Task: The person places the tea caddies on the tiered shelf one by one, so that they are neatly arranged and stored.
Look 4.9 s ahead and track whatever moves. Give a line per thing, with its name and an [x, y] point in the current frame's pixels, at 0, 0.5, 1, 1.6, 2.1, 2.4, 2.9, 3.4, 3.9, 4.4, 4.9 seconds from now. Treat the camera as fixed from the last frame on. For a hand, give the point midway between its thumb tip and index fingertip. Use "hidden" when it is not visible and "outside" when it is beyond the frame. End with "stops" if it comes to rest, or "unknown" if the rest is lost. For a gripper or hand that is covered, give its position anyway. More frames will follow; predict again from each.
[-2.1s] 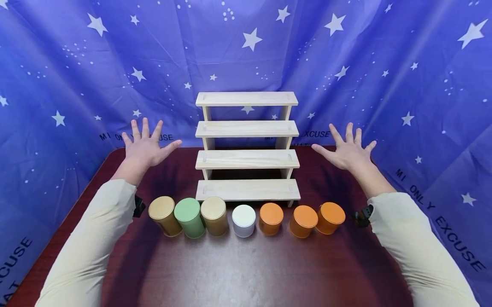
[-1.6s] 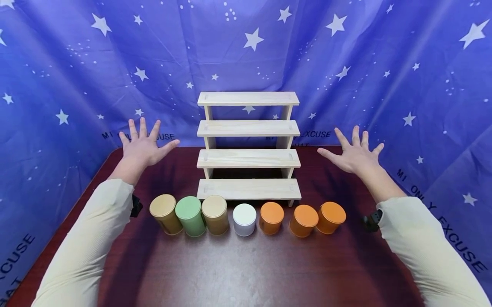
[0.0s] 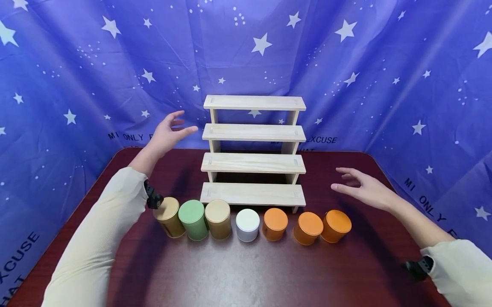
orange tea caddy: [336, 226] [336, 226] [336, 226] [336, 226] [336, 226] [336, 226] [335, 227] [338, 224] [340, 208] [332, 192] [319, 170]
left hand: [192, 118] [202, 121] [206, 127] [211, 129] stops
right hand: [341, 177] [336, 205] [340, 222] [340, 225] [338, 225] [337, 224] [337, 228] [342, 223] [345, 207] [337, 190] [323, 167]

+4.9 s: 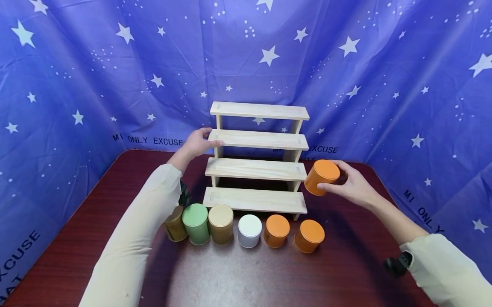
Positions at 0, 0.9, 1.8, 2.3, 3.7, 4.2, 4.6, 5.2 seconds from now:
orange tea caddy: [322, 177] [296, 148] [271, 132] [258, 128] [242, 128] [238, 127] stops
right hand: [326, 175] [299, 144] [272, 128] [258, 124] [243, 123] [239, 121] stops

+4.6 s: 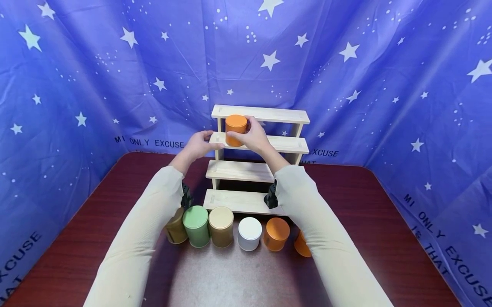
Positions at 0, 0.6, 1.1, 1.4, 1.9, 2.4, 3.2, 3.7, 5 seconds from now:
right hand: [237, 124] [237, 124] [236, 123] [237, 124] [240, 123] [244, 126] [254, 139] [264, 148] [291, 187]

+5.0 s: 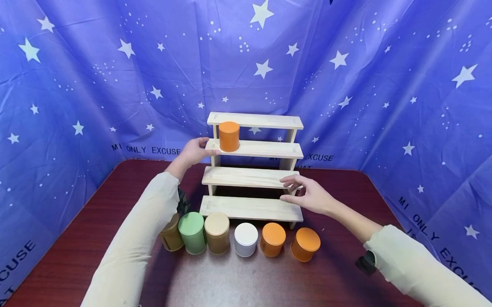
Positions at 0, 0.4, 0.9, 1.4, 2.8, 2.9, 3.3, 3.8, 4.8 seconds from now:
orange tea caddy: [305, 244] [305, 244] [305, 244] [305, 244] [305, 244] [305, 244] [301, 244] [303, 241] [313, 236]
right hand: [285, 191] [293, 203] [302, 218] [307, 230] [308, 245] [308, 245] [308, 245] [312, 243] [321, 234]

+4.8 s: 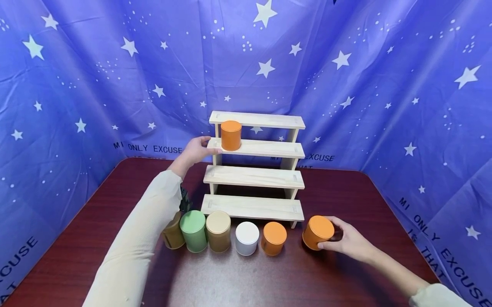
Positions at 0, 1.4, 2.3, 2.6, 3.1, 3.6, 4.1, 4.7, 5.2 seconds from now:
orange tea caddy: [318, 233] [323, 203] [317, 185] [315, 180] [309, 173] [304, 167] [298, 159] [284, 152] [275, 146]
right hand: [322, 234] [329, 204] [321, 185] [319, 180] [313, 172] [308, 166] [302, 158] [287, 151] [277, 144]

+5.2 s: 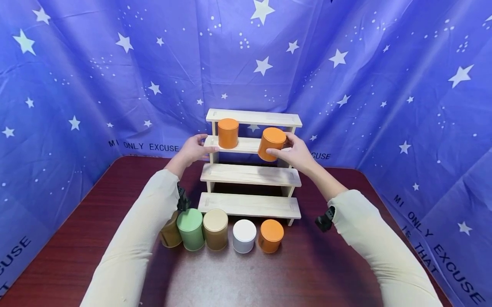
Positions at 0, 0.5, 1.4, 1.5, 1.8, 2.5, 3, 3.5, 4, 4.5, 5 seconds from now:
orange tea caddy: [272, 144] [269, 138] [257, 134] [256, 134] [254, 135] stops
right hand: [275, 142] [271, 137] [260, 132] [259, 131] [257, 131] [254, 131] [255, 132] [261, 130] [269, 130] [271, 138] [273, 146]

